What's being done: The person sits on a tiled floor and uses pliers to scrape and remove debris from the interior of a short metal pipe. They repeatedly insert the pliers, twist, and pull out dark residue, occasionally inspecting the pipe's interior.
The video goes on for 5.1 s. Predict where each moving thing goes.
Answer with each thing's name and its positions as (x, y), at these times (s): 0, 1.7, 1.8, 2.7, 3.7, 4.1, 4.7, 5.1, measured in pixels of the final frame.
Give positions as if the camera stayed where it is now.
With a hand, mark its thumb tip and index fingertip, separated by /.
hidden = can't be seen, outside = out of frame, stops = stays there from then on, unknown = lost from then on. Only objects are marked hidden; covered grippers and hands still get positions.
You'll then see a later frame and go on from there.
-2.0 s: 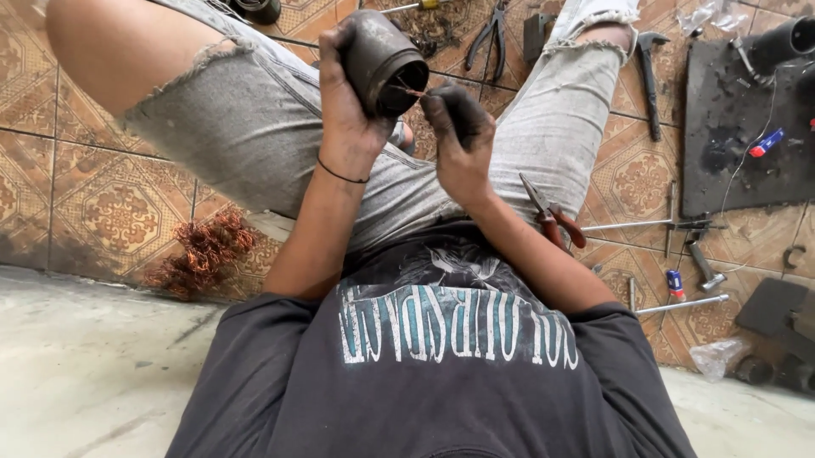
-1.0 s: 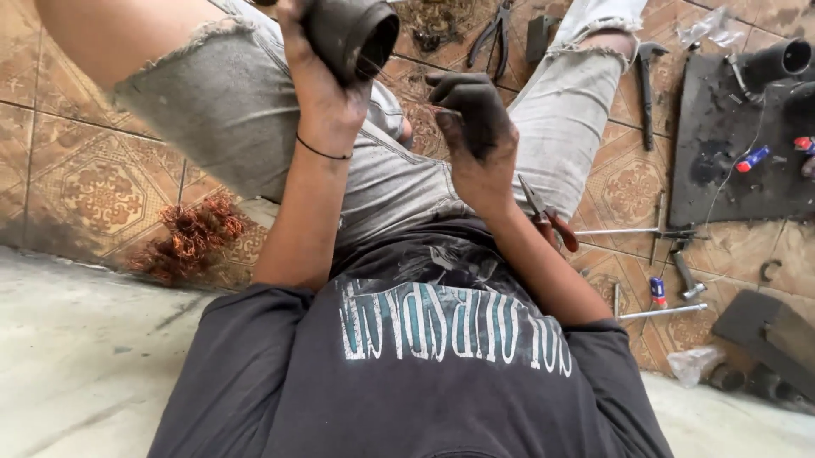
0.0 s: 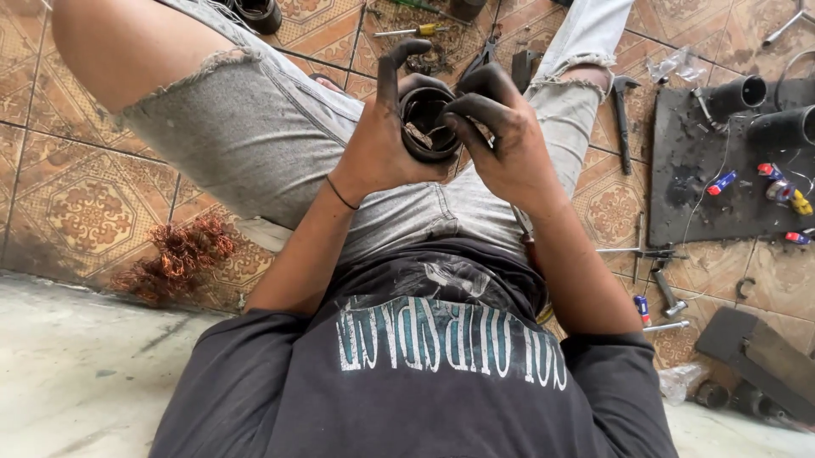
short dark metal pipe housing: (429, 123) (451, 153) (449, 148) (449, 170) (465, 176) (457, 160) (461, 163) (453, 157)
strand of copper wire: (430, 131) hidden hidden hidden (510, 124) (515, 127) hidden hidden
left hand: (455, 159)/(425, 51) (469, 194)/(450, 72) (469, 189)/(443, 62) (466, 199)/(483, 99) (476, 220)/(494, 136) (472, 193)/(479, 116) (475, 202)/(475, 110) (471, 192)/(478, 117)
right hand: (440, 119)/(442, 117) (745, 90)/(754, 72) (602, 125)/(613, 56) (468, 129)/(460, 148) (548, 99)/(549, 72) (527, 111)/(509, 113) (533, 107)/(518, 106) (482, 157)/(468, 155)

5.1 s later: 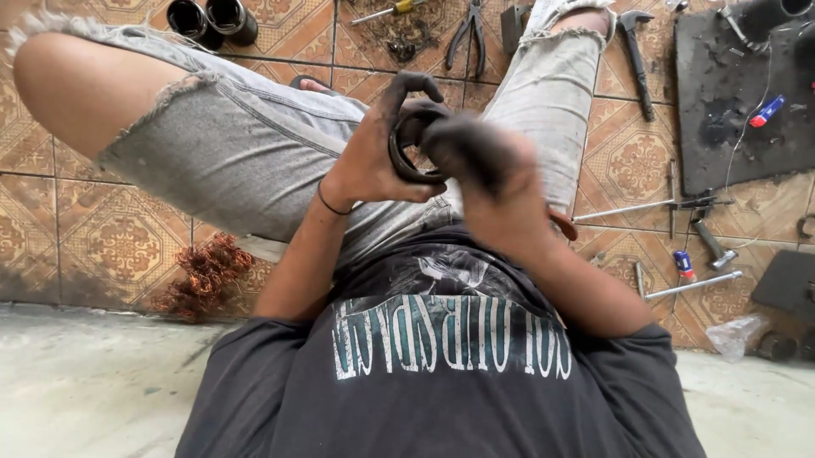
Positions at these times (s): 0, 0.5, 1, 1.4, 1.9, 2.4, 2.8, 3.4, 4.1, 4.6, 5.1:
short dark metal pipe housing: (418, 146) (405, 130) (383, 128) (382, 152) (394, 106) (406, 101) (401, 98) (401, 100) (397, 95) (400, 89) (394, 87)
strand of copper wire: hidden hidden (333, 185) (280, 209) (282, 62) (304, 54) (304, 53) (354, 83) (413, 119) (416, 117) (414, 108)
left hand: (444, 181)/(437, 99) (431, 167)/(425, 104) (427, 169)/(376, 138) (424, 195)/(381, 154) (372, 89)/(367, 64) (391, 71)/(393, 68) (375, 62)/(389, 61) (383, 74)/(385, 68) (369, 61)/(381, 59) (373, 63)/(383, 55) (366, 56)/(380, 53)
right hand: (440, 145)/(424, 145) (476, 100)/(463, 62) (435, 177)/(428, 183) (408, 176)/(403, 181) (408, 150)/(413, 152) (411, 139)/(412, 152) (407, 135)/(405, 139) (409, 134)/(416, 131) (414, 127)/(412, 128) (421, 124)/(422, 125) (422, 115)/(417, 116)

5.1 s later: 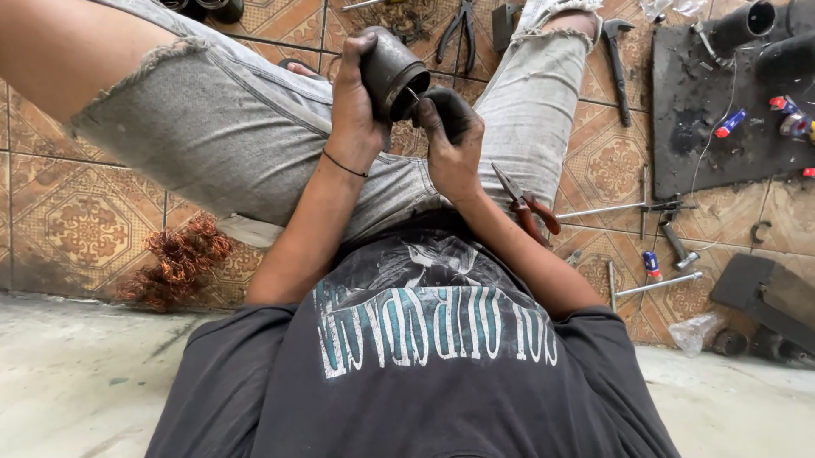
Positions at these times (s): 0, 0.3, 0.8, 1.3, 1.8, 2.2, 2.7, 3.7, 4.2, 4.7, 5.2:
short dark metal pipe housing: (392, 74) (387, 72) (376, 68) (369, 63) (374, 67) (378, 73) (359, 69) (314, 85) (318, 87) (326, 89) (320, 56)
red-handled needle-nose pliers: (523, 202) (523, 202) (523, 202) (523, 202) (523, 202) (523, 202) (523, 202) (444, 156) (426, 148) (426, 142) (416, 174)
strand of copper wire: (414, 94) (407, 98) (400, 102) (397, 97) (400, 100) (405, 97) (398, 123) (385, 172) (383, 179) (394, 171) (361, 133)
left hand: (366, 39)/(379, 38) (362, 37)/(375, 37) (337, 27)/(355, 27) (314, 34)/(350, 29) (330, 25)/(355, 29) (330, 32)/(352, 36) (324, 49)/(366, 48) (273, 76)/outside (278, 74)/(316, 1) (295, 76)/(317, 4) (282, 26)/(313, 14)
right hand: (422, 102)/(416, 103) (419, 109)/(415, 104) (422, 132)/(419, 132) (421, 123)/(420, 116) (424, 124)/(424, 119) (433, 115)/(434, 109) (521, 112)/(520, 88) (464, 175)/(447, 167) (432, 165)/(416, 146) (416, 166)/(409, 126) (418, 186)/(421, 182)

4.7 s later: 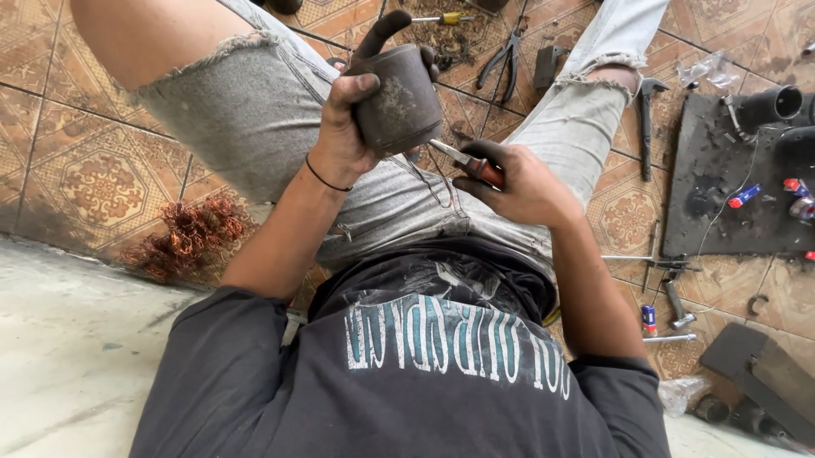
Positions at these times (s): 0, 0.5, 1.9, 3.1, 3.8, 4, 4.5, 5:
short dark metal pipe housing: (396, 99) (389, 66) (452, 122) (486, 170) (472, 146) (471, 150) (486, 164) (499, 160)
red-handled needle-nose pliers: (470, 164) (454, 192) hidden (585, 211) stops
strand of copper wire: (434, 186) (409, 144) (419, 199) hidden hidden hidden (275, 14) (378, 52)
left hand: (373, 82)/(404, 19) (365, 33)/(389, 25) (475, 161)/(450, 33) (498, 215)/(505, 90) (490, 181)/(483, 92) (489, 189)/(487, 115) (496, 206)/(506, 120) (506, 201)/(518, 114)
right hand: (458, 185)/(457, 146) (454, 204)/(457, 201) (433, 142)/(444, 105) (619, 91)/(632, 55) (485, 120)/(480, 112) (498, 105)/(483, 108) (552, 107)/(535, 111) (594, 96)/(574, 77)

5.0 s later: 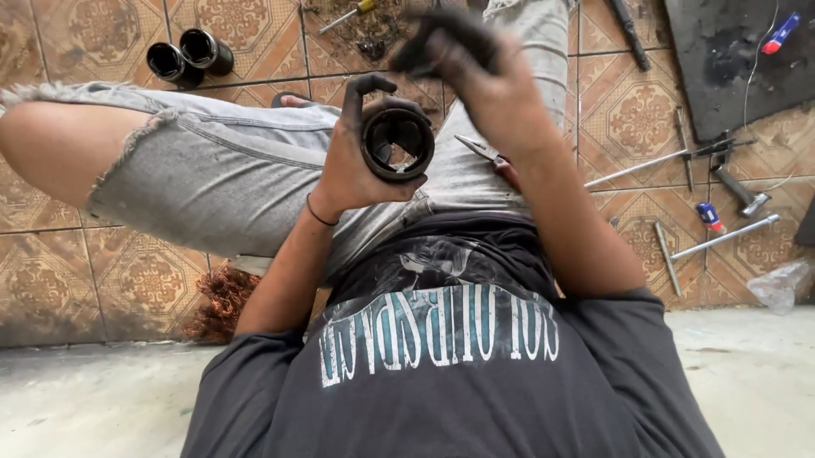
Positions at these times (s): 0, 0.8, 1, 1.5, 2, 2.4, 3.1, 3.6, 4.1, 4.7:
short dark metal pipe housing: (397, 142) (367, 129) (369, 134) (370, 137) (371, 138) (373, 138) stops
strand of copper wire: (212, 105) (350, 86) (355, 86) (348, 85) (350, 88) (353, 89) (354, 77) (359, 81) (360, 80) (359, 87)
left hand: (426, 177)/(390, 92) (397, 157)/(349, 79) (401, 160)/(352, 85) (403, 161)/(354, 85) (406, 162)/(354, 85) (409, 160)/(351, 81) (408, 159)/(353, 85) (410, 163)/(356, 90) (416, 164)/(360, 93) (410, 157)/(355, 87)
right hand: (435, 45)/(418, 32) (601, 36)/(456, 2) (619, 65)/(462, 20) (619, 112)/(445, 67) (622, 128)/(449, 78) (587, 138)/(442, 88) (641, 32)/outside (510, 49)/(528, 11) (562, 45)/(528, 14) (645, 50)/outside

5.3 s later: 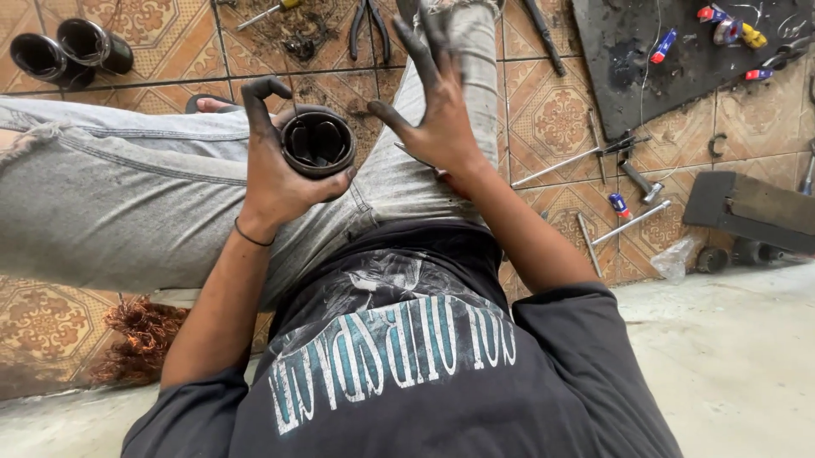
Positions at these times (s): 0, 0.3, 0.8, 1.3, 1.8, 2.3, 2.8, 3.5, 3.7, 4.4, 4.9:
short dark metal pipe housing: (317, 141) (317, 145) (326, 156) (331, 164) (326, 165) (308, 150) (278, 131) (255, 116) (242, 110) (228, 107) (221, 104)
strand of copper wire: (293, 94) (294, 98) (317, 100) (339, 101) (362, 102) (255, 106) (208, 130) hidden hidden hidden hidden
left hand: (354, 163)/(289, 98) (356, 167)/(290, 98) (363, 180)/(294, 99) (362, 185)/(294, 93) (365, 193)/(288, 94) (350, 181)/(274, 91) (257, 127)/(224, 86) (220, 104)/(215, 74) (186, 86)/(217, 70) (171, 80)/(192, 72) (170, 77)/(183, 81)
right hand: (382, 86)/(406, 19) (556, 54)/outside (453, 85)/(387, 49) (318, 114)/(312, 86) (355, 142)/(348, 139) (329, 178)/(319, 169) (320, 176)/(312, 169) (293, 169)/(281, 126) (279, 152)/(273, 142) (253, 152)/(253, 141) (247, 157)/(242, 140)

